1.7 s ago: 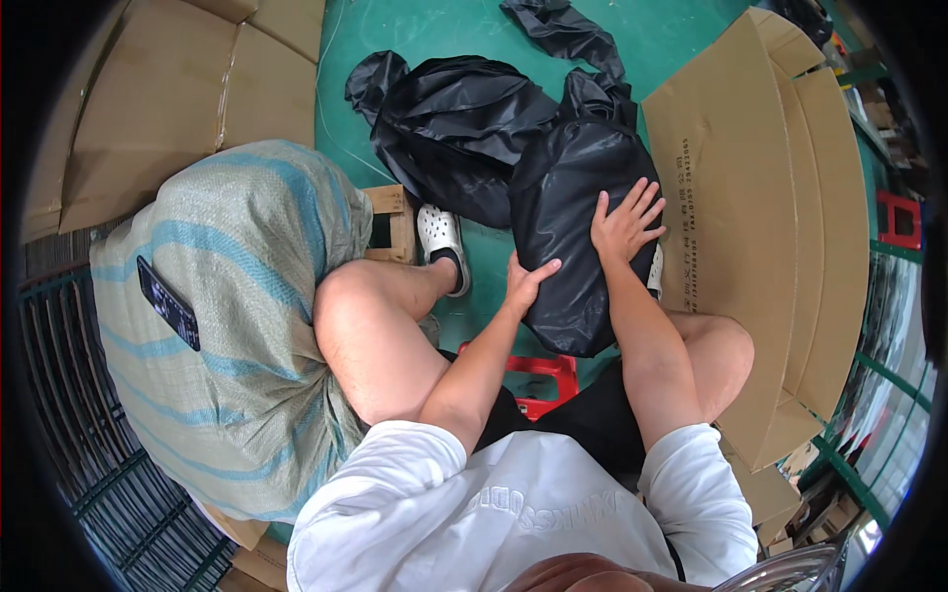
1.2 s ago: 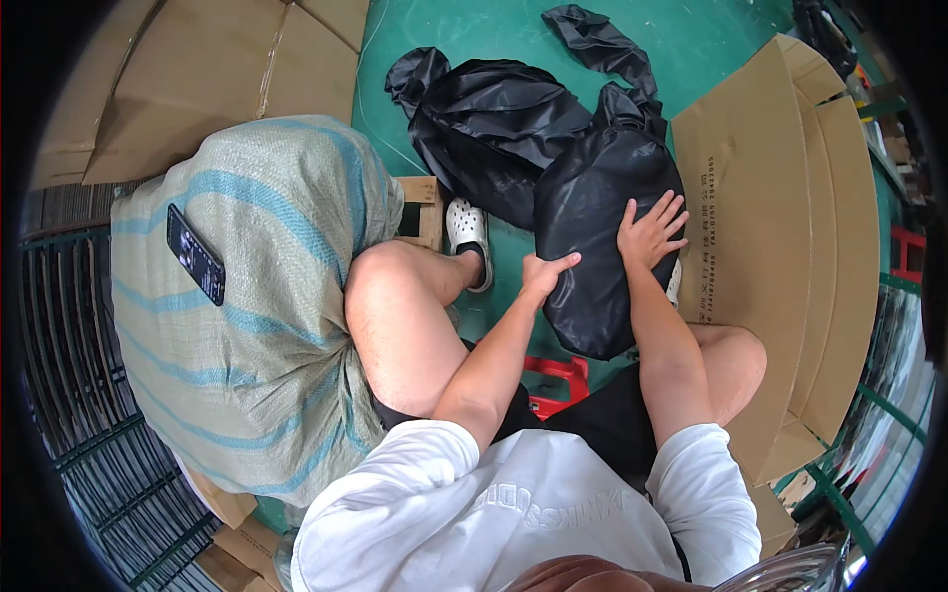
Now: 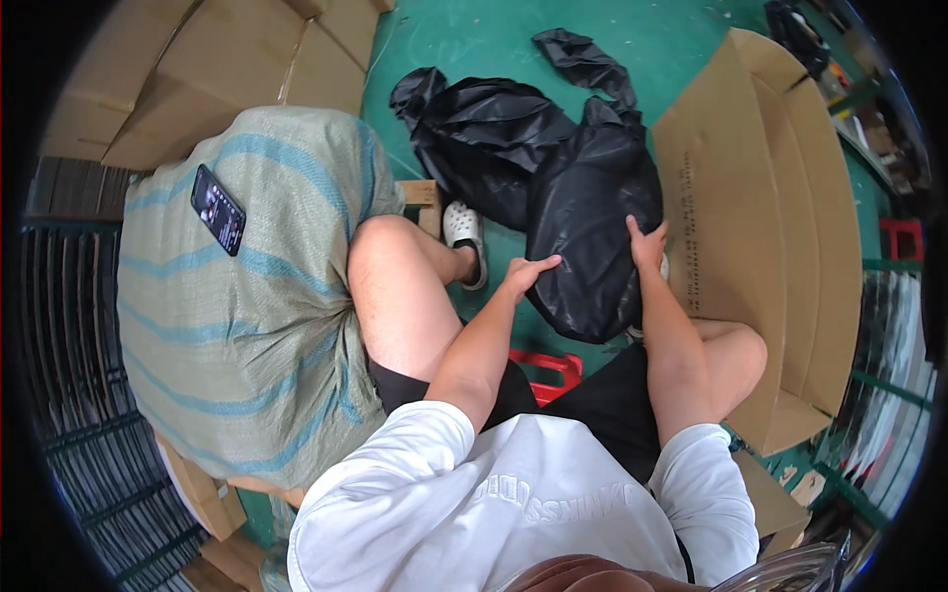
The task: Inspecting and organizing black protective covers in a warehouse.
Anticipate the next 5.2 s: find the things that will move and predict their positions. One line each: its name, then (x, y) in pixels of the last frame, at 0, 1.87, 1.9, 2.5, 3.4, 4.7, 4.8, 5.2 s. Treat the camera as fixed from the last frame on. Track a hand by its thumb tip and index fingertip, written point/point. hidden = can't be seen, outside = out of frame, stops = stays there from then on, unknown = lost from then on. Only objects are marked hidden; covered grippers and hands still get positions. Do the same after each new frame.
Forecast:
black protective cover: (492, 123) (500, 118) (503, 116) (464, 38) (634, 174) (617, 229) (620, 230) (615, 244)
left hand: (558, 259)/(546, 269) (480, 133)/(473, 132) (480, 126)/(474, 130) outside (658, 211)/(654, 189) (509, 159)/(551, 172) (541, 208)/(558, 182) (547, 259)/(588, 225)
right hand: (629, 217)/(669, 221) (584, 261)/(607, 233) (583, 260)/(607, 232) (584, 245)/(607, 219) (617, 211)/(612, 191) (686, 203)/(639, 175) (693, 210)/(646, 178) (695, 222)/(660, 194)

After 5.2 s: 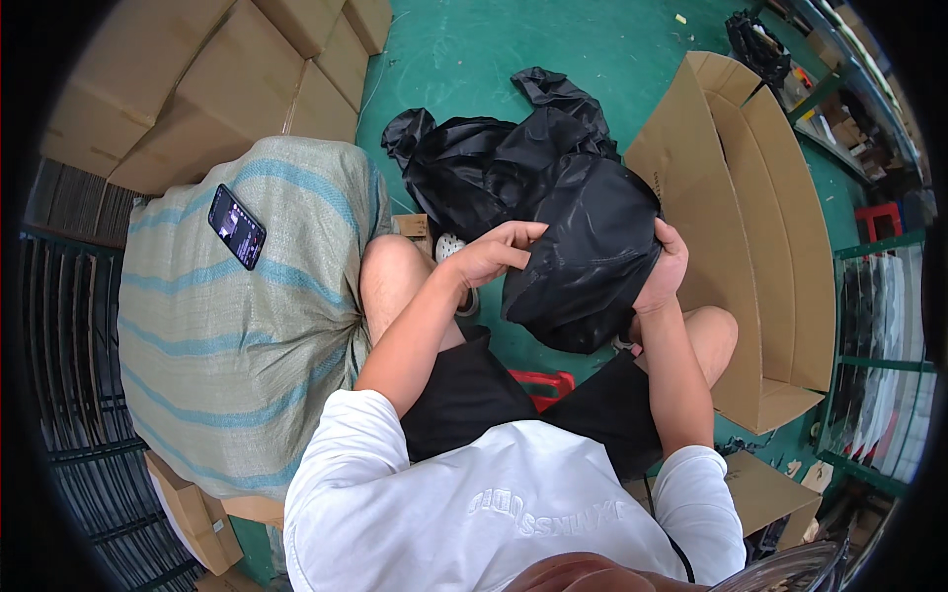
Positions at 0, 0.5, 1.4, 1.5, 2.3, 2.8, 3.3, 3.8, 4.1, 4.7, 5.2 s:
black protective cover: (588, 241) (533, 223) (538, 229) (538, 229) (529, 258) (520, 277) (571, 289) (579, 266) (576, 254) (589, 269) (582, 235)
left hand: (533, 266)/(566, 236) (431, 181)/(464, 165) (462, 177)/(486, 169) (462, 177)/(486, 168) (467, 194)/(492, 186) (472, 236)/(499, 227) (544, 194)/(552, 201) (562, 197)/(563, 204) (553, 167)/(556, 174) (541, 232)/(549, 239) (545, 142)/(548, 151)
right hand: (656, 221)/(623, 200) (632, 225)/(603, 205) (626, 236)/(616, 228) (628, 238)/(620, 228) (589, 266)/(577, 266) (561, 305)/(560, 308) (633, 263)/(627, 279) (630, 234)/(628, 233) (626, 227)/(618, 234) (659, 214)/(645, 213) (652, 185)/(644, 191)

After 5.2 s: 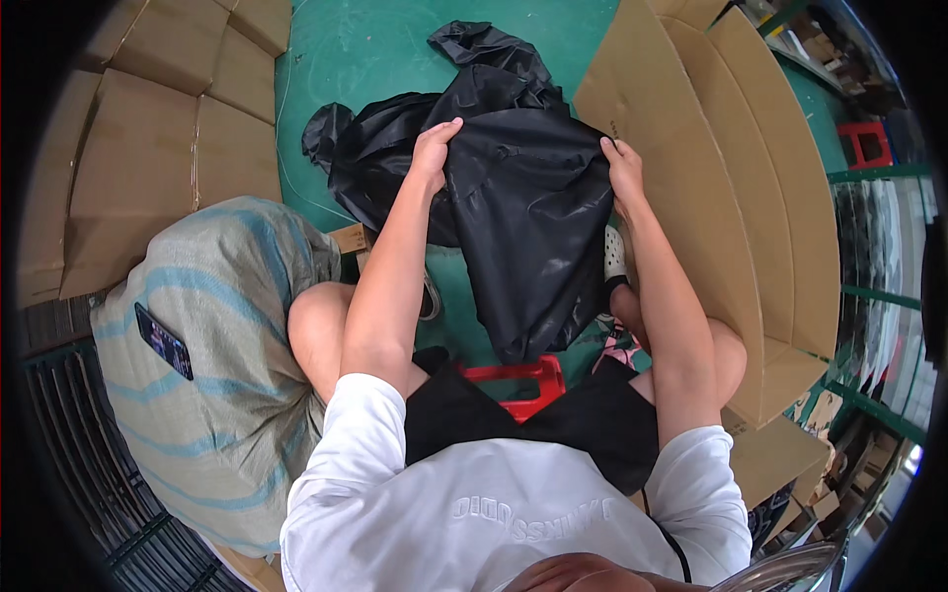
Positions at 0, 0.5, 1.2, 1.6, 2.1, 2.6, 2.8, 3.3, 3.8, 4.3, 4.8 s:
left hand: (462, 120)/(469, 129) (468, 147)/(468, 155) (451, 215)/(460, 220) (488, 277)/(490, 277) (454, 266)/(467, 262) (477, 287)/(489, 282) (483, 297)/(491, 299) (475, 300)/(488, 303) (474, 304)/(487, 310) (464, 296)/(464, 303) (530, 220)/(516, 179)
right hand: (604, 140)/(596, 149) (567, 142)/(576, 152) (584, 186)/(577, 180) (565, 248)/(574, 257) (583, 254)/(575, 254) (582, 288)/(582, 291) (575, 303)/(577, 306) (588, 307)/(579, 310) (587, 306)/(578, 305) (591, 312)/(587, 311) (536, 223)/(536, 190)

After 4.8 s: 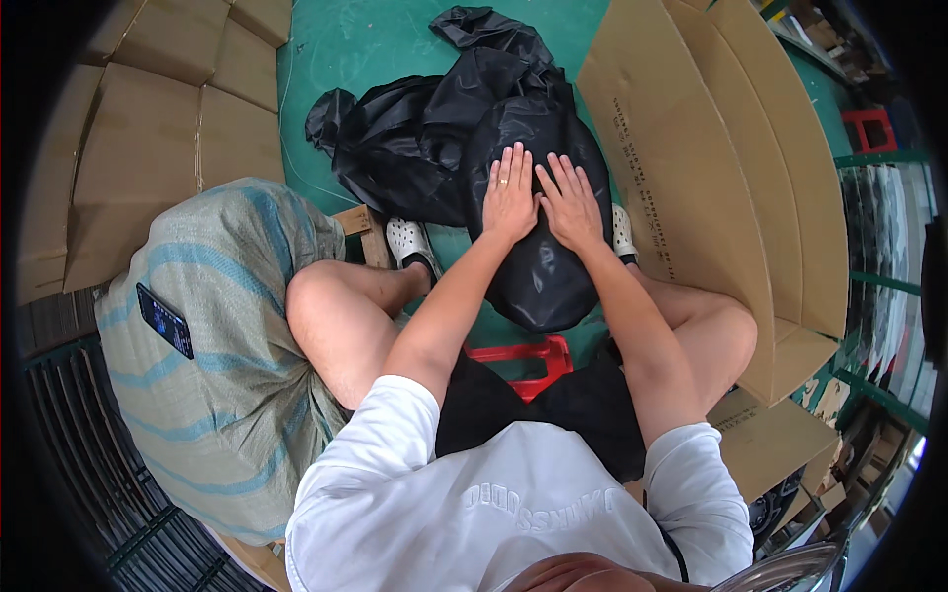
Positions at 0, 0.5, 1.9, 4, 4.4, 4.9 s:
black protective cover: (538, 210) (537, 199) (534, 209) (556, 363) stops
black protective cover: (397, 136) (397, 136) (397, 136) (365, 86) (296, 64) (381, 260)
left hand: (541, 195)/(527, 153) (541, 152)/(528, 113) (491, 237)/(496, 247) outside outside (138, 289)/(170, 249)
right hand: (548, 198)/(547, 165) (549, 148)/(545, 116) (533, 241)/(549, 203) (545, 243)/(564, 211) (530, 217)/(546, 191) (497, 250)/(483, 213)

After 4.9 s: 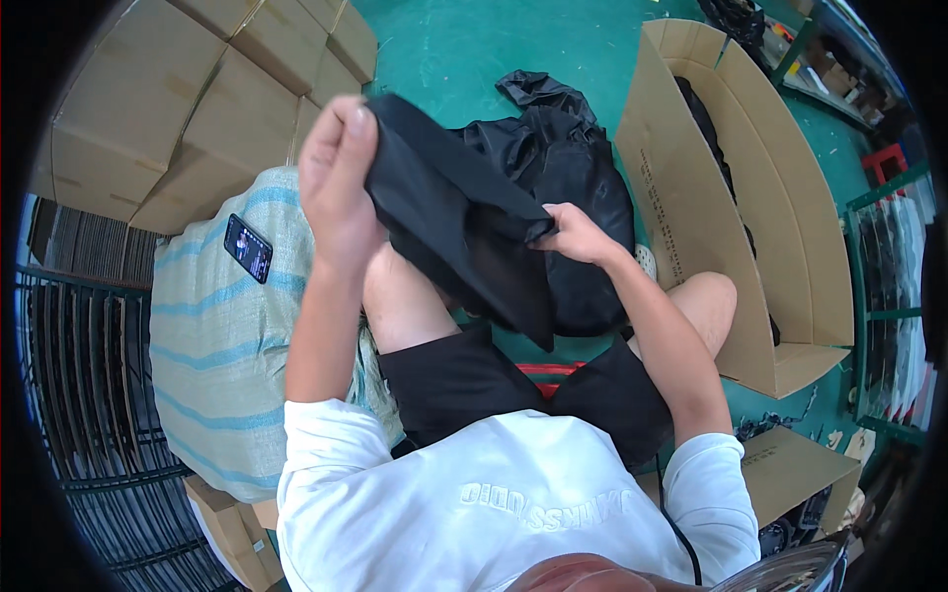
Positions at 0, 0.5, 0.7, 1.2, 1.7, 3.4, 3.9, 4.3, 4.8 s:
black protective cover: (452, 207) (578, 237) (551, 181) (552, 237) (537, 218) (546, 223) (568, 215) (589, 193) (580, 195)
left hand: (345, 119)/(367, 114) (549, 304)/(549, 296) (542, 206)/(546, 182) (562, 301)/(564, 275) (573, 252)/(569, 247) (456, 153)/(477, 168) (499, 163)/(507, 165) (489, 153)/(495, 167) (455, 136)/(469, 146)
right hand: (533, 244)/(525, 215) (577, 179)/(561, 179) (565, 188)/(557, 210) (589, 178)/(578, 188) (558, 212)/(558, 206) (644, 149)/(619, 145) (687, 136)/(665, 132) (734, 146)/(718, 141) (751, 155)/(734, 144)

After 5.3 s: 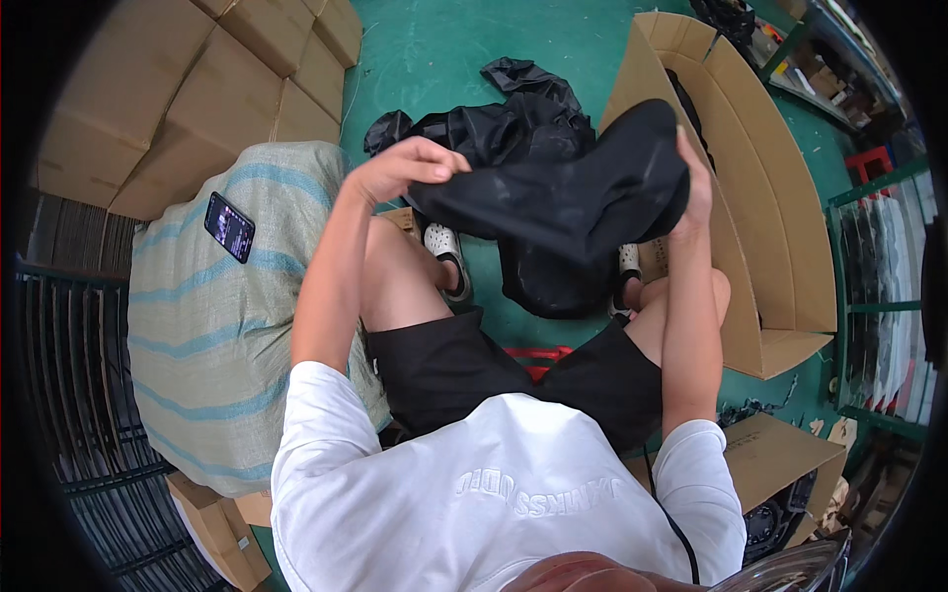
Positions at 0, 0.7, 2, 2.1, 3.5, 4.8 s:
black protective cover: (570, 195) (547, 203) (569, 223) (569, 222) (560, 229) (567, 224)
left hand: (446, 175)/(458, 177) (465, 130)/(494, 153) (521, 149)/(524, 159) (522, 146)/(525, 155) (502, 217)/(505, 232) (507, 292)/(516, 298)
right hand: (682, 134)/(651, 120) (613, 221)/(600, 204) (615, 161)/(610, 166) (613, 156)/(609, 161) (619, 220)/(615, 231) (626, 286)/(626, 289)

